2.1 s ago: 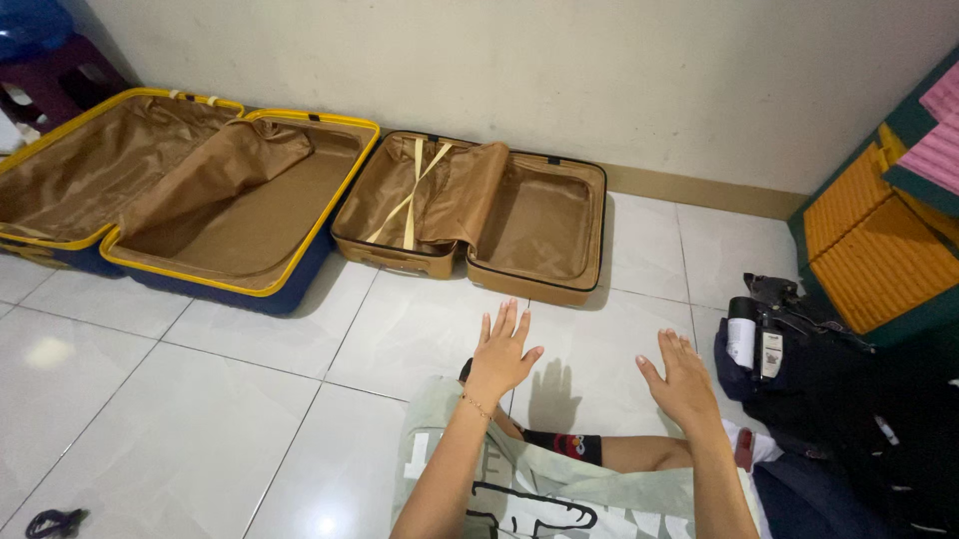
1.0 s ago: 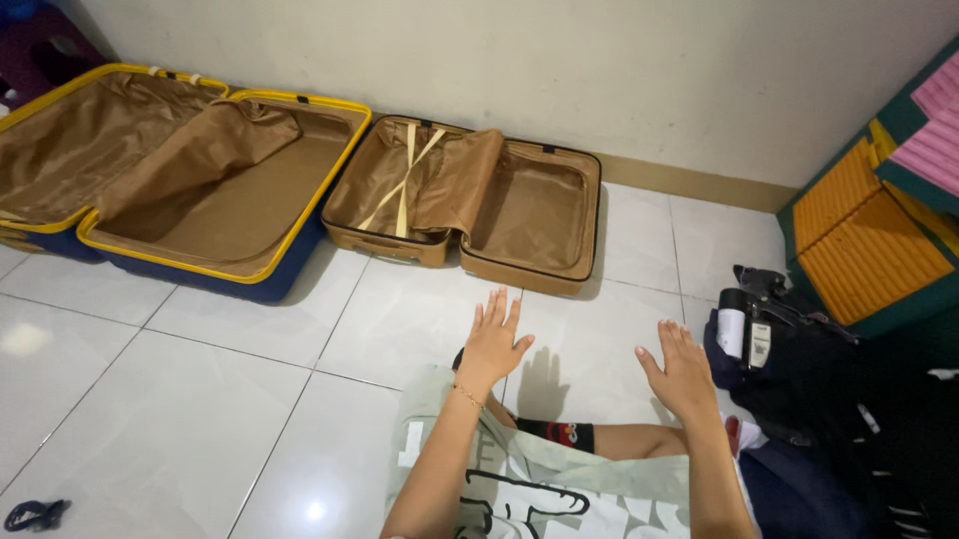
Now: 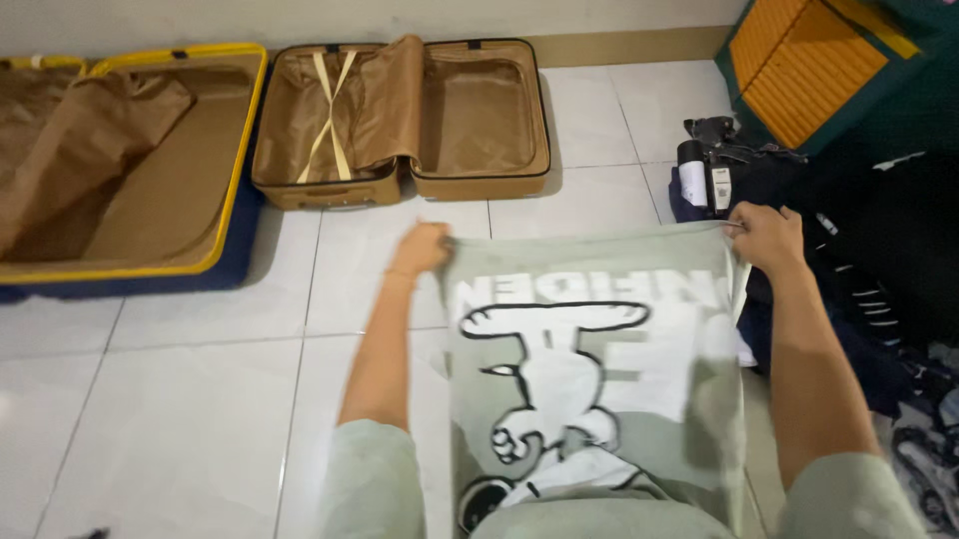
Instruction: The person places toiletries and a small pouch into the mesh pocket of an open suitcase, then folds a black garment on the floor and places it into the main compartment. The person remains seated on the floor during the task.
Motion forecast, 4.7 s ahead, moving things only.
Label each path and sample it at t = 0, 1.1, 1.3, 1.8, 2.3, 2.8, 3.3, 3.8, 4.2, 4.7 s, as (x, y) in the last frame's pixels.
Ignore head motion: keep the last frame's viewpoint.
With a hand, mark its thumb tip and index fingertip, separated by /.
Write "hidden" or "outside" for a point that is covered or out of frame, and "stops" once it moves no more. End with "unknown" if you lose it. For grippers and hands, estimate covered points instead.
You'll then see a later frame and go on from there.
small tan suitcase: (405, 121) (411, 80) (412, 82) (431, 108) (491, 145) (492, 133) stops
left hand: (449, 246)/(447, 241) (405, 156)/(392, 154) (419, 160)/(403, 160) (447, 183)/(434, 177) (501, 218)/(496, 208) (443, 161)/(448, 167) (439, 160)/(441, 161) (433, 148)/(429, 150) (431, 144)/(428, 142) (435, 150)/(434, 148)
right hand: (731, 230)/(736, 227) (529, 182)/(535, 179) (535, 181)/(539, 177) (556, 197)/(559, 190) (589, 230)/(595, 226) (450, 164)/(444, 164) (447, 160)/(445, 159) (437, 142)/(436, 141) (437, 138)/(437, 136) (432, 144)/(428, 141)

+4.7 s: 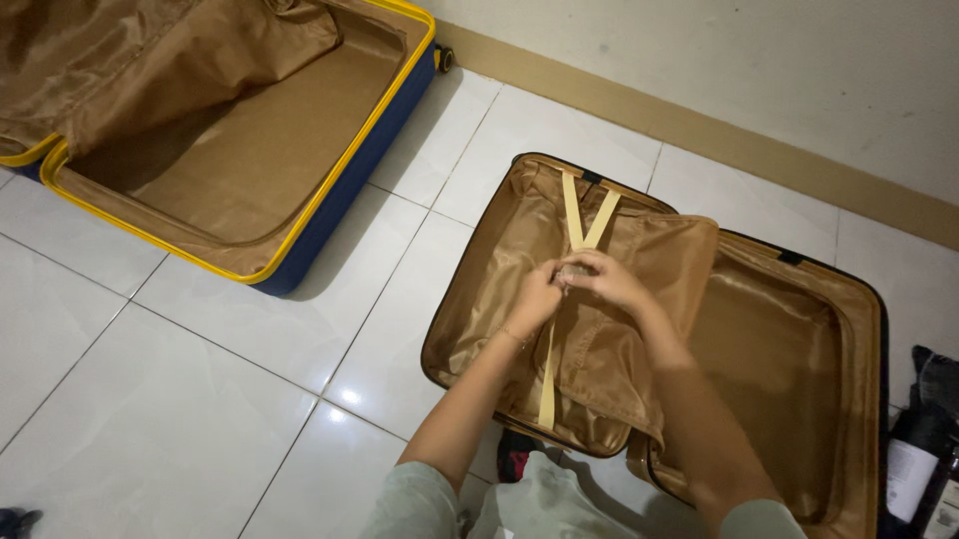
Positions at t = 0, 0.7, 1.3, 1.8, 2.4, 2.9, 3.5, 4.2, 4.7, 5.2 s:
rectangular perfume bottle with cream label: (944, 506) (944, 506) (944, 506) (944, 506) (944, 506) (944, 506) (944, 506) (929, 477) outside outside
left hand: (565, 277)/(565, 269) (556, 275)/(560, 267) (559, 287)/(566, 280) (570, 314)/(569, 309) (604, 308)/(585, 293) (760, 443)/(758, 406) (640, 380)/(652, 361) (750, 452)/(745, 414) (841, 533)/(833, 480) outside/(886, 522)
right hand: (566, 276)/(562, 265) (568, 267)/(559, 262) (589, 261)/(586, 247) (604, 397)/(605, 355) (688, 358)/(680, 357) (766, 381)/(782, 351) (765, 414)/(787, 401) (881, 477)/(916, 480) (935, 516)/outside outside

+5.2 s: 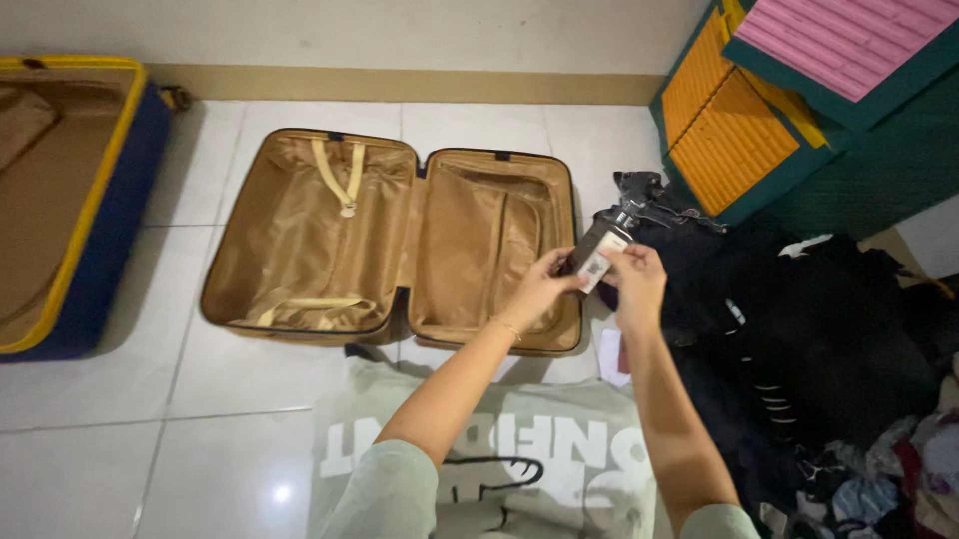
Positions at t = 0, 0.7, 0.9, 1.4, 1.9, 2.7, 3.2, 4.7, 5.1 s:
rectangular perfume bottle with cream label: (599, 256) (536, 279) (542, 236) (545, 205) (519, 219) (459, 175) stops
white spray can with black cap: (611, 230) (611, 230) (611, 230) (611, 230) (611, 230) (611, 230) (611, 230) (589, 202) (514, 198)
left hand: (587, 279)/(580, 251) (531, 270)/(543, 255) (519, 220)/(521, 215) (497, 265)/(496, 247) (495, 246)/(496, 226) (487, 230)/(490, 206) (479, 237)/(478, 209) (484, 291)/(479, 273) (485, 246)/(486, 229)
right hand: (611, 252)/(622, 247) (552, 301)/(547, 281) (550, 255)/(550, 251) (554, 217)/(553, 234) (532, 233)/(531, 236) (493, 186)/(494, 187) (496, 190)/(504, 186) (598, 202)/(591, 194) (513, 190)/(540, 172)

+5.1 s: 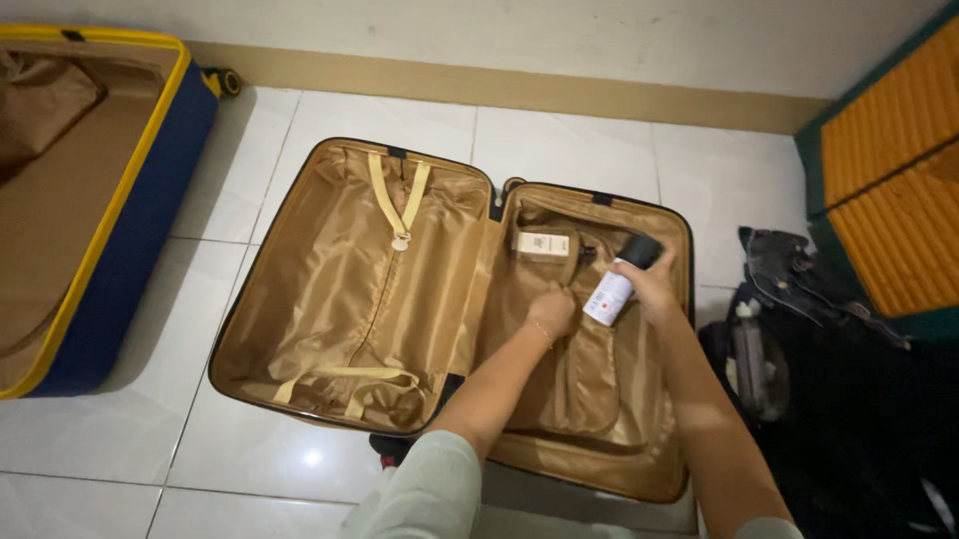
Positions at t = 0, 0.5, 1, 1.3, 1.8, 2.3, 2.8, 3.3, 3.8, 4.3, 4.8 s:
white spray can with black cap: (619, 283) (583, 271) (555, 272) (549, 269) stops
slim clear spray bottle: (749, 359) (749, 359) (749, 359) (749, 359) (749, 359) (737, 361) (761, 358) (660, 305) (546, 284) (552, 287) (537, 277)
left hand: (566, 323)/(570, 300) (569, 299)/(564, 263) (568, 301)/(558, 256) (570, 311)/(566, 264) (577, 314)/(573, 275) (696, 360)/(700, 344) (614, 332)/(601, 299) (558, 334)/(554, 301) (566, 326)/(571, 298) (553, 306)/(560, 283) (569, 299)/(600, 256)
right hand: (617, 267)/(654, 246) (608, 247)/(609, 250) (595, 264)/(586, 270) (591, 269)/(596, 275) (664, 275)/(649, 273) (735, 332)/(747, 332) (742, 335)/(774, 310) (677, 293)/(709, 271) (574, 289)/(579, 283) (573, 312)/(592, 289) (577, 312)/(593, 287)

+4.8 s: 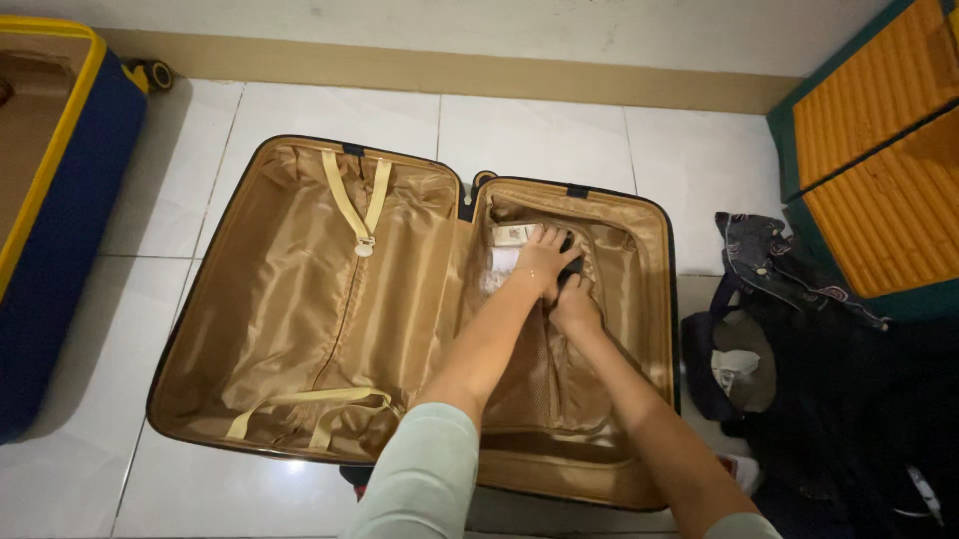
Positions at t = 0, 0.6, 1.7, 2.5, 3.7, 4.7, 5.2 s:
rectangular perfume bottle with cream label: (512, 234) (512, 234) (512, 234) (512, 234) (530, 227) (505, 280) (492, 288)
white spray can with black cap: (511, 259) (511, 259) (511, 259) (502, 309) (492, 364) stops
left hand: (547, 294)/(577, 246) (546, 292)/(580, 250) (552, 328)/(535, 302) (571, 294)/(559, 297) (518, 262)/(519, 265) (503, 228)/(513, 215) (566, 340)/(567, 291)
right hand: (556, 306)/(572, 279) (587, 309)/(580, 305) (585, 290)/(579, 297) (535, 252)/(532, 251) (566, 209)/(570, 203) (524, 247)/(531, 251) (561, 295)/(552, 294)

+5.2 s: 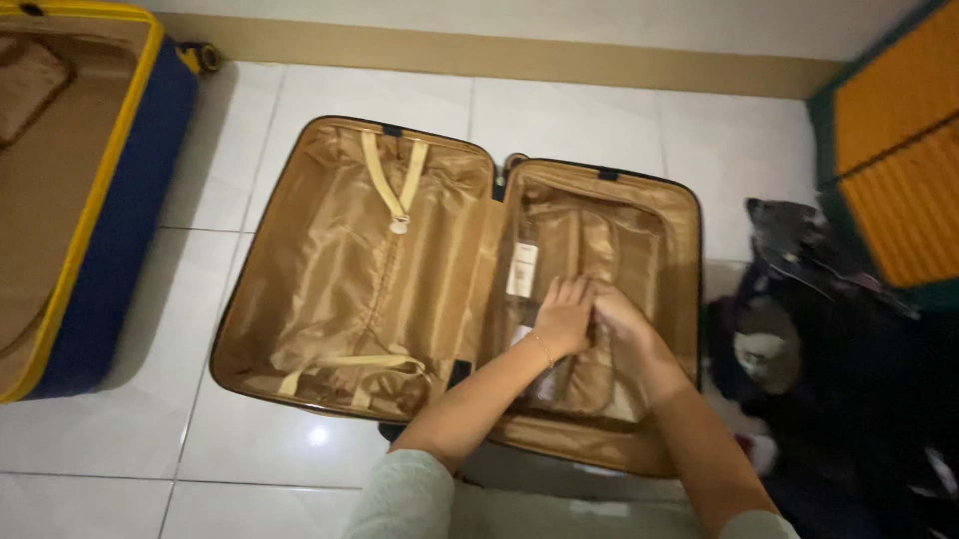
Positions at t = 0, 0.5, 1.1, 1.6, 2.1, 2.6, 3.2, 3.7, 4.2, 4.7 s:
small dark bottle with white label: hidden hidden (735, 361) (765, 348) (585, 318) (552, 277) (549, 304) stops
navy blue pouch: (755, 346) (755, 346) (755, 346) (755, 346) (755, 346) (755, 346) (741, 385) (778, 426) (690, 454) (661, 436)
left hand: (584, 334)/(588, 287) (581, 344)/(582, 302) (657, 375)/(651, 350) (584, 350)/(581, 321) (565, 313)/(565, 303) (570, 315)/(572, 294) (606, 363)/(598, 327) (691, 463)/(676, 418) (672, 442)/(670, 412) (642, 422)/(639, 394)
right hand: (579, 290)/(570, 288) (729, 317)/(721, 314) (707, 355)/(717, 356) (740, 340)/(740, 336) (569, 302)/(566, 305) (561, 278)/(551, 278) (714, 389)/(748, 380) (779, 431)/(793, 423) (768, 471)/(752, 450) (731, 447)/(750, 423)

